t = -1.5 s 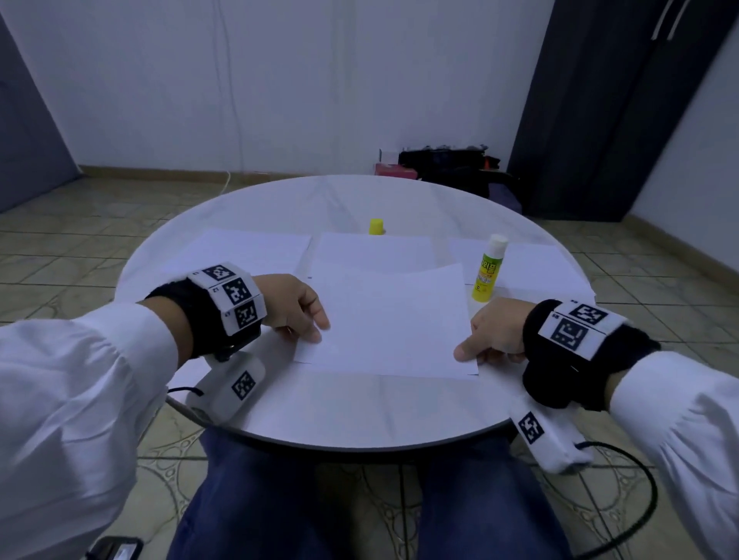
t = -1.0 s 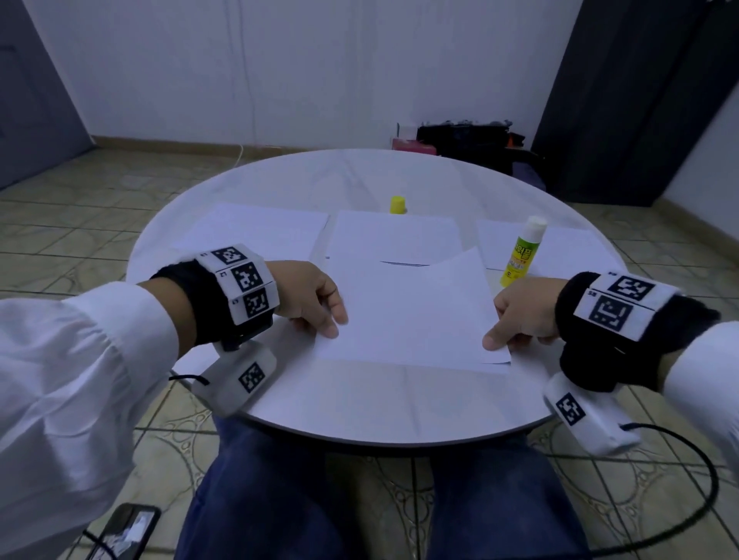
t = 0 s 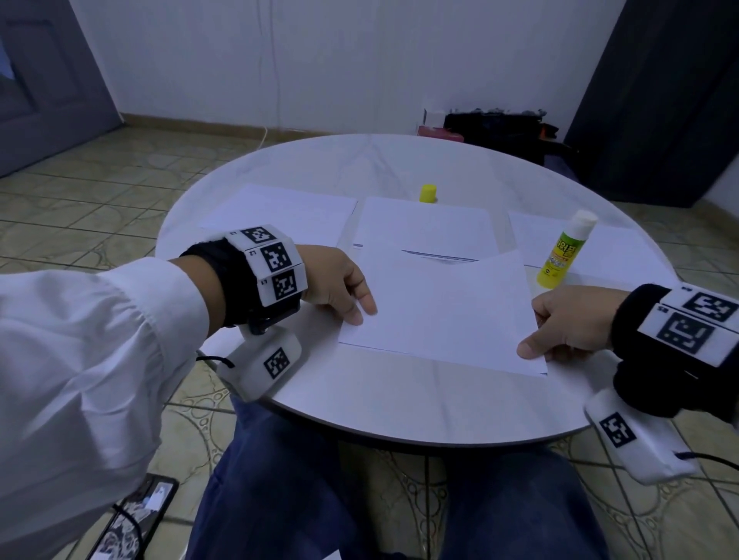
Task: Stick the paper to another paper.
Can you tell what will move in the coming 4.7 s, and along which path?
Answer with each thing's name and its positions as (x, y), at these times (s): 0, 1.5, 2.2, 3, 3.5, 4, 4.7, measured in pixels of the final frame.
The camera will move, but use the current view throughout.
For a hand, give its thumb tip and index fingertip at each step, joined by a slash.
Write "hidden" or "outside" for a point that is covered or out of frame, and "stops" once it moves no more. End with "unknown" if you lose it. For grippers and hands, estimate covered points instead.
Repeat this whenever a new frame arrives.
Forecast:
left hand: (364, 319)/(375, 308) (357, 324)/(369, 316) (359, 324)/(370, 315) (359, 323)/(369, 316) (353, 328)/(340, 312) (511, 375)/(497, 296) (343, 348)/(370, 254)
right hand: (518, 355)/(541, 337) (523, 350)/(547, 348) (526, 353)/(550, 351) (527, 358)/(516, 299) (529, 361)/(516, 300) (526, 370)/(521, 321) (425, 357)/(381, 339)

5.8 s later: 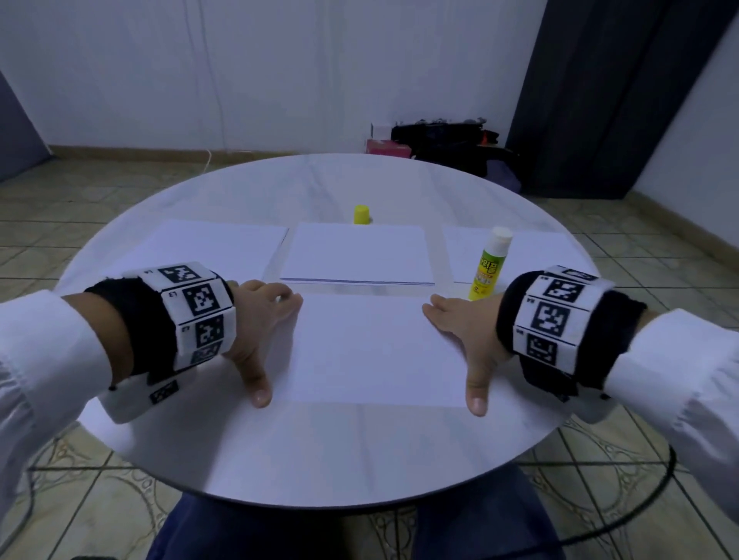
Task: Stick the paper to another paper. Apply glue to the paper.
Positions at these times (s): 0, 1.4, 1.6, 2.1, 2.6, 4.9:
white paper sheet: (372, 346) (352, 300) (348, 273) (356, 257) stops
left hand: (263, 403)/(296, 293) (259, 319)/(283, 295) (263, 291)/(280, 267) (289, 263)/(299, 250) (304, 292)/(293, 245) (467, 236)/(478, 228)
right hand: (472, 407)/(425, 297) (417, 333)/(442, 338) (414, 287)/(416, 286) (401, 265)/(413, 258) (402, 292)/(412, 275) (536, 279)/(554, 279)

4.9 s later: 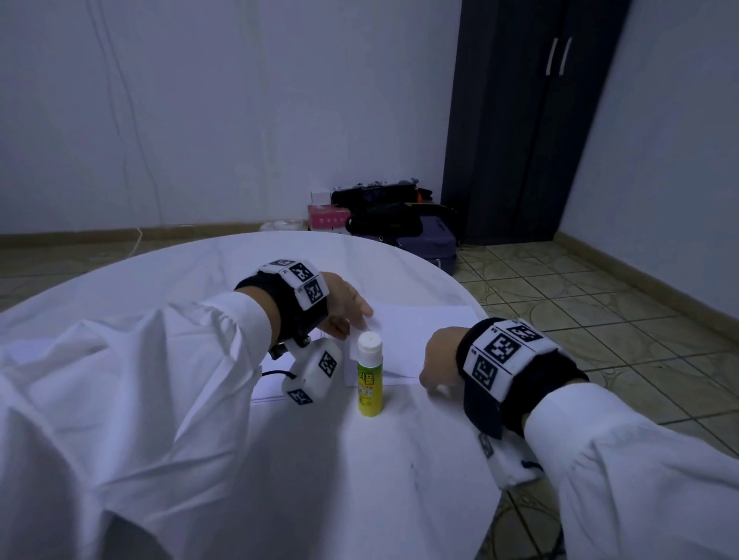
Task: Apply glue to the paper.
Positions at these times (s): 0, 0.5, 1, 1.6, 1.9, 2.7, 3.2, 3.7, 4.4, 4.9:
yellow glue stick: (369, 375) (364, 386) (321, 420) (114, 418) (85, 430) (286, 398) (36, 465) outside outside outside
white paper sheet: (421, 341) (379, 342) (268, 474) (235, 487) stops
left hand: (360, 328)/(371, 318) (303, 351)/(319, 341) outside/(163, 460) outside/(131, 512) outside/(123, 521) outside/(135, 442) outside/(108, 414) outside/(123, 465) outside/(127, 484) outside/(123, 439)
right hand: (435, 372)/(448, 375) (350, 395)/(360, 377) (306, 412)/(328, 407) (100, 396)/(149, 406) (90, 412)/(128, 410) (280, 385)/(309, 384) (62, 451)/(89, 460) (5, 498)/(63, 490) outside outside

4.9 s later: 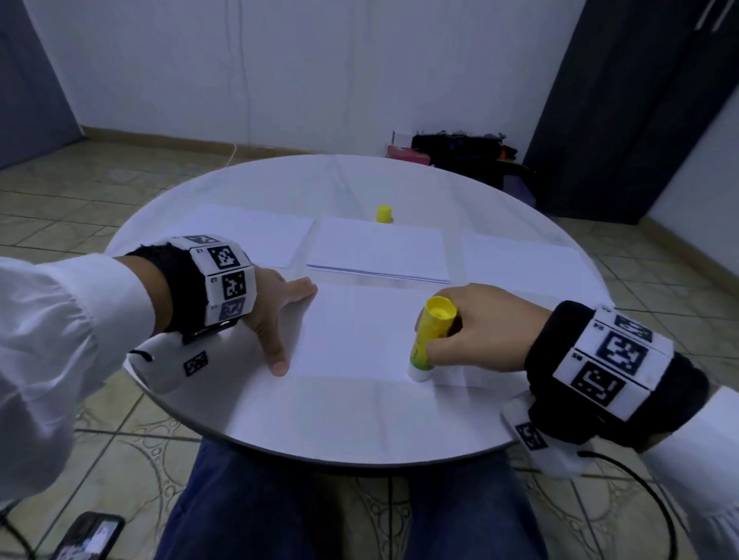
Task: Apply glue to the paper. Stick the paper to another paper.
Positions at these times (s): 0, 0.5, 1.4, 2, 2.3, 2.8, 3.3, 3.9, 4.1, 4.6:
yellow glue stick: (431, 338) (465, 285) (460, 286) (462, 309) (469, 342) (514, 257) (500, 275) (489, 273) stops
left hand: (278, 373)/(309, 279) (277, 372)/(309, 279) (361, 364)/(370, 295) (420, 338)/(430, 311) (419, 339)/(428, 310) (417, 331)/(425, 306) (419, 331)/(432, 311) (283, 285)/(286, 248) (226, 255)/(224, 225) (204, 255)/(206, 231)
right hand: (419, 358)/(427, 355) (456, 282)/(468, 296) (449, 286)/(466, 286) (450, 311)/(468, 313) (458, 351)/(465, 350) (498, 264)/(504, 257) (491, 294)/(502, 279) (404, 276)/(429, 283) (327, 229)/(354, 222) (265, 253)/(300, 241)

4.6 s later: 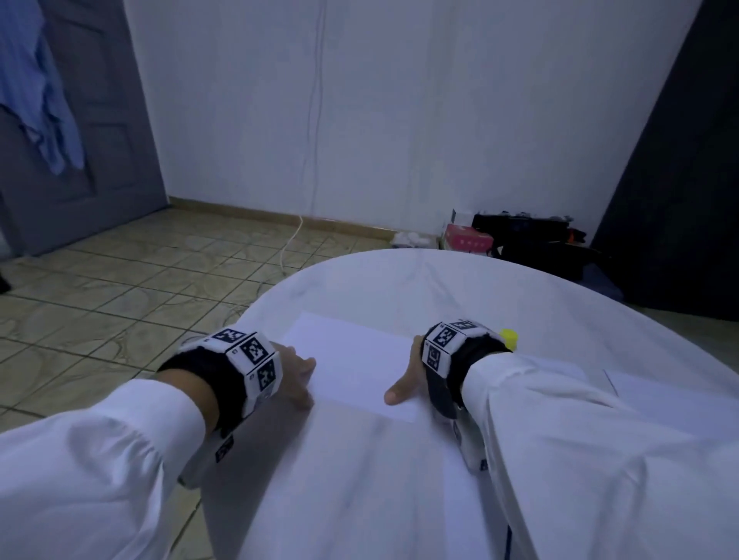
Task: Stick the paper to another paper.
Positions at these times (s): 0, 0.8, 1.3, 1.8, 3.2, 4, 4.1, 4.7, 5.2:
white paper sheet: (352, 364) (384, 329) (559, 488) (564, 535) (550, 521) (535, 510) (532, 507) (524, 500) (520, 495)
left hand: (312, 392)/(309, 354) (325, 355)/(329, 350) (459, 531)/(481, 509) outside outside outside stops
right hand: (386, 400)/(421, 380) (441, 361)/(447, 363) outside outside outside outside outside outside outside/(692, 529)

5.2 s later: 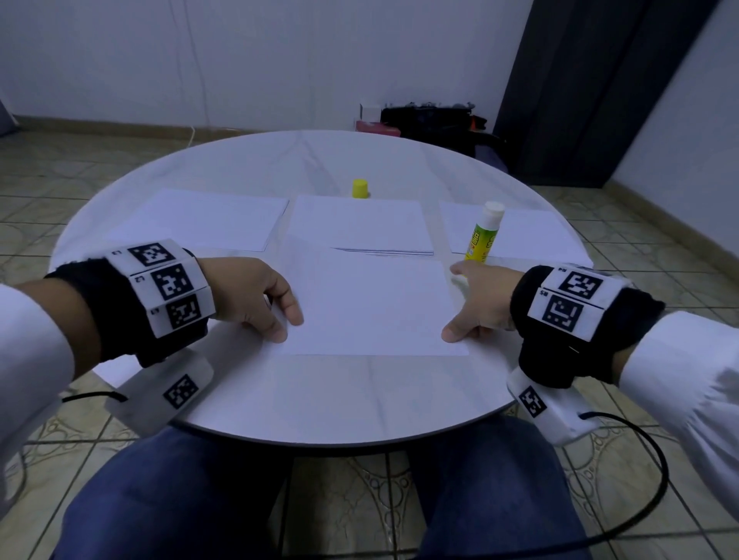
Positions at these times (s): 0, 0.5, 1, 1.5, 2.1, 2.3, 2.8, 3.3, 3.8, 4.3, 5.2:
white paper sheet: (368, 301) (368, 302) (367, 316) stops
left hand: (287, 336)/(297, 321) (285, 337)/(295, 321) (399, 322)/(361, 283) (366, 351)/(361, 261) (276, 357)/(297, 258) (281, 359)/(296, 259) (278, 358)/(292, 256) (320, 355)/(321, 255) (421, 352)/(398, 260) (300, 345)/(293, 260) (292, 366)/(287, 259)
right hand: (442, 337)/(453, 277) (438, 335)/(433, 283) (444, 352)/(445, 303) (444, 353)/(462, 311) (348, 357)/(296, 336) (290, 353)/(258, 320) (405, 352)/(357, 268) (459, 356)/(412, 267) (455, 359)/(412, 265) (459, 356)/(410, 268) (358, 352)/(307, 285)

